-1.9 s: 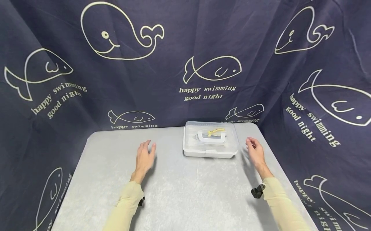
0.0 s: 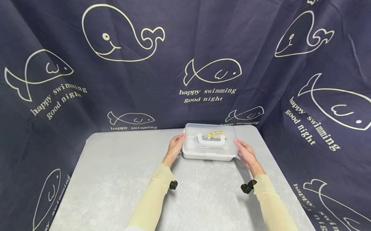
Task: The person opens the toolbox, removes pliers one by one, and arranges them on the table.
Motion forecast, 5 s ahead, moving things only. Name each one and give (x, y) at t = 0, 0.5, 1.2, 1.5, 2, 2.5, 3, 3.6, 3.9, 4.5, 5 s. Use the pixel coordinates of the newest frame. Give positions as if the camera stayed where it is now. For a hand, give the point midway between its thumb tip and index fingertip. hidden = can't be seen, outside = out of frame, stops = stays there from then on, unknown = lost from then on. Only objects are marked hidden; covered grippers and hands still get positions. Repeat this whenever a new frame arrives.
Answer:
white toolbox with clear lid: (210, 142) (210, 143) (206, 144) (201, 146) (195, 149) (191, 153) (185, 158) (180, 163) (179, 165) stops
left hand: (186, 135) (188, 135) (184, 137) (179, 140) (172, 144) (168, 148) (161, 154) (155, 159) (153, 161) (152, 158) (152, 156)
right hand: (240, 140) (239, 140) (235, 140) (229, 142) (224, 145) (220, 148) (216, 153) (212, 158) (210, 160) (210, 162) (211, 170)

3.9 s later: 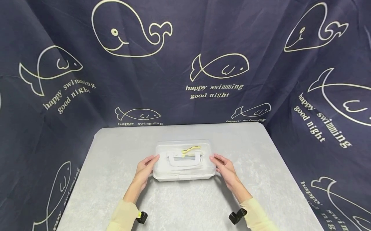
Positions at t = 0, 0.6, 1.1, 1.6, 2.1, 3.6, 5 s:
right hand: (216, 157) (216, 159) (217, 166) (216, 175) (203, 180) (189, 182) (193, 192)

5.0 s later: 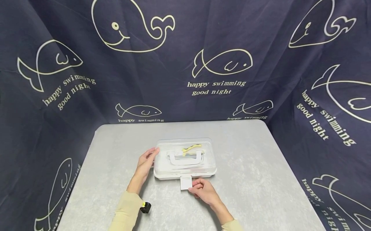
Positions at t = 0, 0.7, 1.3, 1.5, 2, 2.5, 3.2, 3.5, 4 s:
right hand: (194, 189) (194, 185) (204, 182) (211, 180) (217, 168) (219, 163) (219, 156) (220, 149) (219, 132)

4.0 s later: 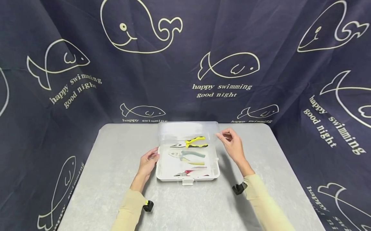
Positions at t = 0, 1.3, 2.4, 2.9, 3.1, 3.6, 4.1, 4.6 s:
yellow and black needle-nose pliers: (191, 142) (191, 142) (191, 142) (191, 142) (191, 142) (191, 142) (191, 142) (187, 119)
right hand: (223, 135) (218, 126) (215, 131) (214, 132) (216, 131) (216, 121) (205, 118) (196, 119)

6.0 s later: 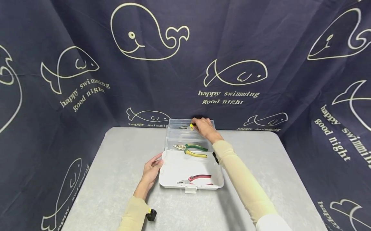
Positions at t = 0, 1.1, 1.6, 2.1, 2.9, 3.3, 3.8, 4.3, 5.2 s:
yellow and black needle-nose pliers: (193, 126) (202, 120) (205, 125) (211, 135) (228, 148) (234, 156) (235, 168) (236, 172) (237, 175)
right hand: (195, 126) (206, 119) (210, 124) (216, 133) (233, 145) (238, 153) (239, 164) (240, 169) (244, 164)

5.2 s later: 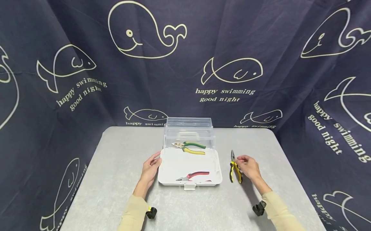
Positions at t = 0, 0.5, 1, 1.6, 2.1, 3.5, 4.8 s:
right hand: (241, 161) (232, 150) (219, 145) (208, 142) (200, 143) (192, 147) (183, 153)

